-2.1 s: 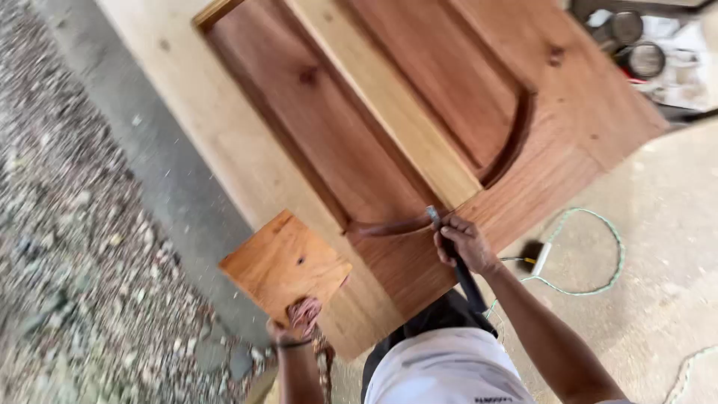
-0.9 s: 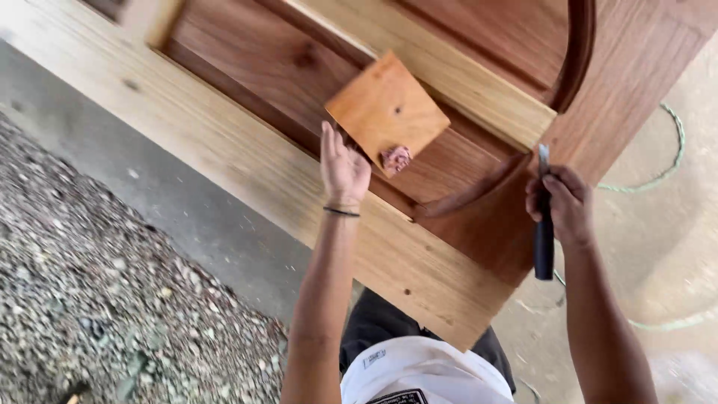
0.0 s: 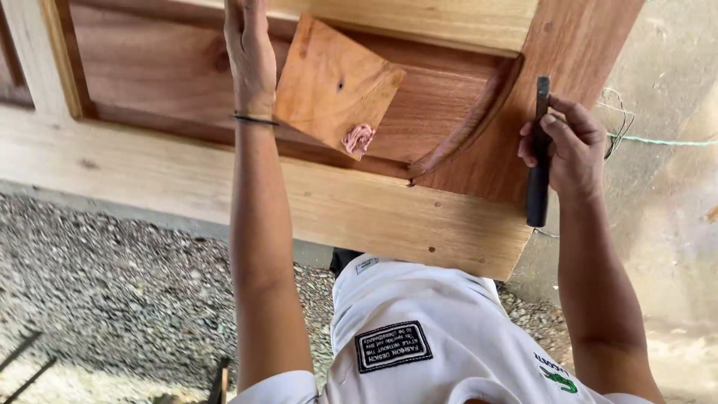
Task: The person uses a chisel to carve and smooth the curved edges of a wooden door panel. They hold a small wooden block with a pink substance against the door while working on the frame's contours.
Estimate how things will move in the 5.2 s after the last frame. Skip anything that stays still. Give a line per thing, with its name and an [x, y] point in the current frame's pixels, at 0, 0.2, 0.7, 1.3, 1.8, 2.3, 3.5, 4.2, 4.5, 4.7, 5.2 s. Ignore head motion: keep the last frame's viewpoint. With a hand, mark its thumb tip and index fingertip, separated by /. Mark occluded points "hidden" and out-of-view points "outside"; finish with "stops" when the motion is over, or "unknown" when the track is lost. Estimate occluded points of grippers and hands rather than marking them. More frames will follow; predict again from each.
black-handled chisel: [540, 154] [517, 174] [478, 186] [485, 156] [479, 169] [443, 204] [390, 239] [391, 223] [385, 231] [408, 219] [391, 215]
right hand: [545, 116]/[543, 102] [522, 142]/[522, 125] [480, 137]/[492, 120] [482, 106]/[488, 93] [482, 117]/[479, 108] [448, 158]/[447, 146] [400, 192]/[398, 189] [406, 183]/[407, 175] [394, 183]/[394, 180] [421, 172]/[421, 169] [409, 170]/[414, 171]

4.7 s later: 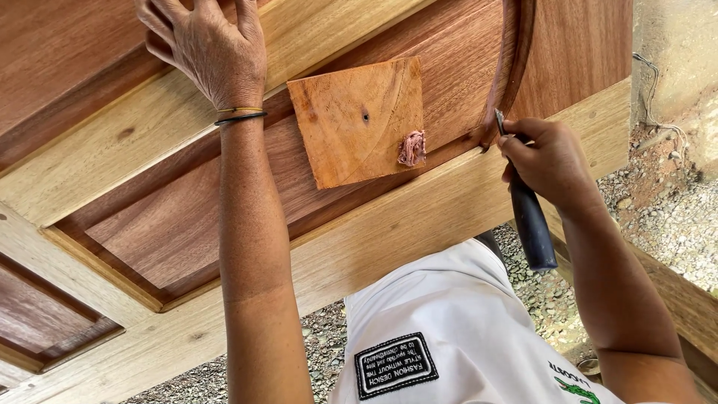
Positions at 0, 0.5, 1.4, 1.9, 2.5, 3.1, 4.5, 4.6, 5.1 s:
black-handled chisel: [522, 191] [496, 196] [570, 205] [583, 223] [623, 181] [650, 145] [629, 139] [612, 150] [515, 213]
left hand: outside/[221, 5] outside/[222, 14] [423, 79]/[440, 48] [546, 139]/[540, 92] [493, 131]/[493, 106] [490, 49]/[489, 2] [334, 159]/[298, 161] [345, 160]/[301, 159] [391, 181]/[327, 168]
right hand: [501, 139]/[496, 135] [483, 144]/[484, 140] [570, 160]/[562, 156] [581, 184]/[573, 177] [627, 143]/[621, 141] [647, 107]/[636, 109] [618, 118]/[599, 102] [599, 132]/[582, 113] [477, 193]/[464, 181]

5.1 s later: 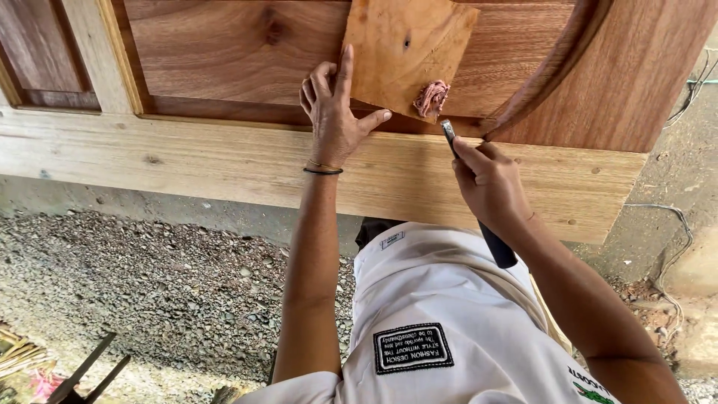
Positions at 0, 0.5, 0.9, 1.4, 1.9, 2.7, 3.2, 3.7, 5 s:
black-handled chisel: [478, 195] [464, 187] [460, 185] [473, 185] [474, 178] [518, 184] [520, 211] [483, 193] [478, 191]
left hand: [394, 113]/[347, 50] [396, 108]/[342, 48] [396, 108]/[342, 49] [396, 109]/[342, 50] [393, 107]/[339, 53] [390, 110]/[346, 48] [336, 64]/[337, 18] [324, 4]/outside outside
right hand: [457, 159]/[453, 141] [444, 148]/[438, 130] [439, 147]/[434, 127] [451, 149]/[447, 133] [449, 142]/[452, 135] [459, 160]/[461, 163] [504, 181]/[506, 159] [481, 162]/[490, 141] [479, 153]/[488, 138]

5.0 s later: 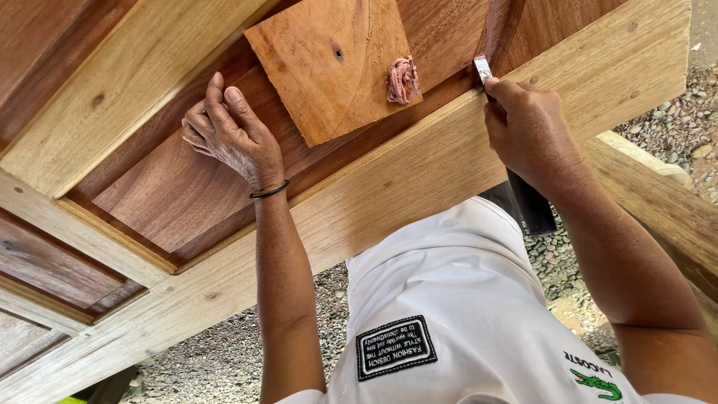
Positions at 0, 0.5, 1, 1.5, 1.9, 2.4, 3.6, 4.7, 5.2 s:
black-handled chisel: [512, 146] [506, 156] [488, 141] [471, 155] [487, 139] [467, 159] [459, 185] [526, 129] [521, 163]
left hand: [231, 94]/[218, 75] [225, 92]/[215, 76] [223, 93]/[212, 75] [223, 92]/[210, 72] [223, 90]/[208, 72] [222, 89]/[210, 71] [280, 88]/[215, 64] stops
right hand: [487, 108]/[485, 86] [488, 112]/[483, 101] [480, 96]/[469, 81] [459, 109]/[452, 96] [475, 91]/[466, 79] [454, 114]/[448, 114] [423, 149]/[414, 134] [498, 108]/[486, 83] [490, 116]/[475, 108]

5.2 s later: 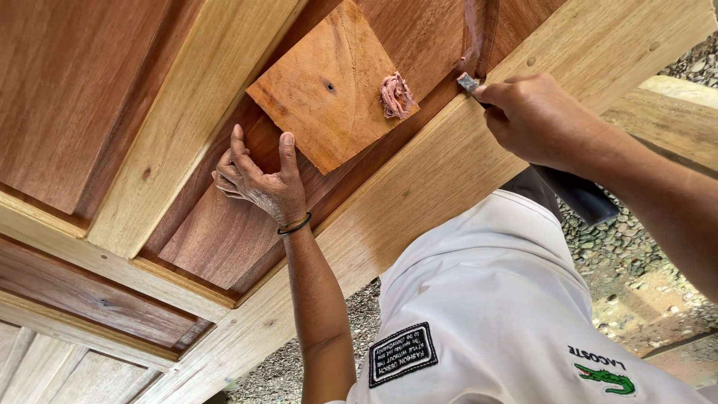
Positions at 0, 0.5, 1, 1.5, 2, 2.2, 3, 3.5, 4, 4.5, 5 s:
square wooden block with pink putty: [333, 89] [333, 89] [333, 89] [333, 89] [333, 89] [333, 89] [333, 89] [333, 89] [333, 89] [333, 89] [351, 97]
black-handled chisel: [536, 147] [505, 138] [488, 161] [489, 147] [501, 145] [496, 137] [495, 147] [495, 137] [526, 192] [545, 166] [530, 173]
left hand: [288, 134]/[237, 128] [286, 133]/[234, 126] [290, 131]/[234, 126] [286, 133]/[235, 126] [285, 133]/[234, 126] [284, 132]/[232, 126] [283, 131]/[231, 125] [284, 131]/[230, 124] [273, 134]/[230, 130] [403, 147]/[346, 88] [395, 163]/[360, 55]
right hand: [492, 108]/[477, 103] [479, 93]/[468, 85] [458, 121]/[454, 117] [472, 102]/[462, 94] [482, 100]/[470, 96] [478, 92]/[464, 81] [461, 100]/[454, 94] [470, 92]/[457, 86] [472, 142]/[455, 133] [536, 140]/[530, 138] [503, 160]/[498, 141]

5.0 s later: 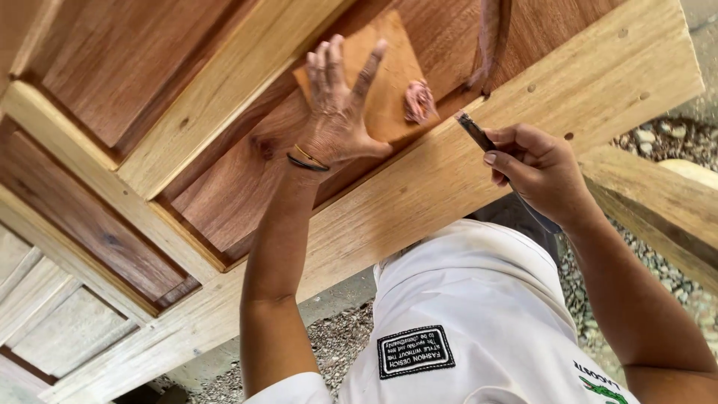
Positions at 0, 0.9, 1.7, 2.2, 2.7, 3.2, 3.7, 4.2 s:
square wooden block with pink putty: [368, 88] [414, 150] [350, 178] [381, 172] [344, 132] [314, 104] [310, 115] [310, 115]
black-handled chisel: [507, 174] [534, 189] [455, 201] [508, 162] [591, 94] [637, 104] [660, 78] outside
left hand: [396, 154]/[380, 47] [412, 228]/[409, 123] [384, 262]/[307, 171] [417, 256]/[340, 162] [397, 185]/[312, 115] [383, 118]/[314, 56] outside outside
right hand: [485, 159]/[484, 142] [509, 193]/[504, 172] [437, 204]/[430, 200] [477, 186]/[465, 189] [557, 92]/[537, 85] [615, 64]/[610, 46] [642, 38]/[627, 21] outside

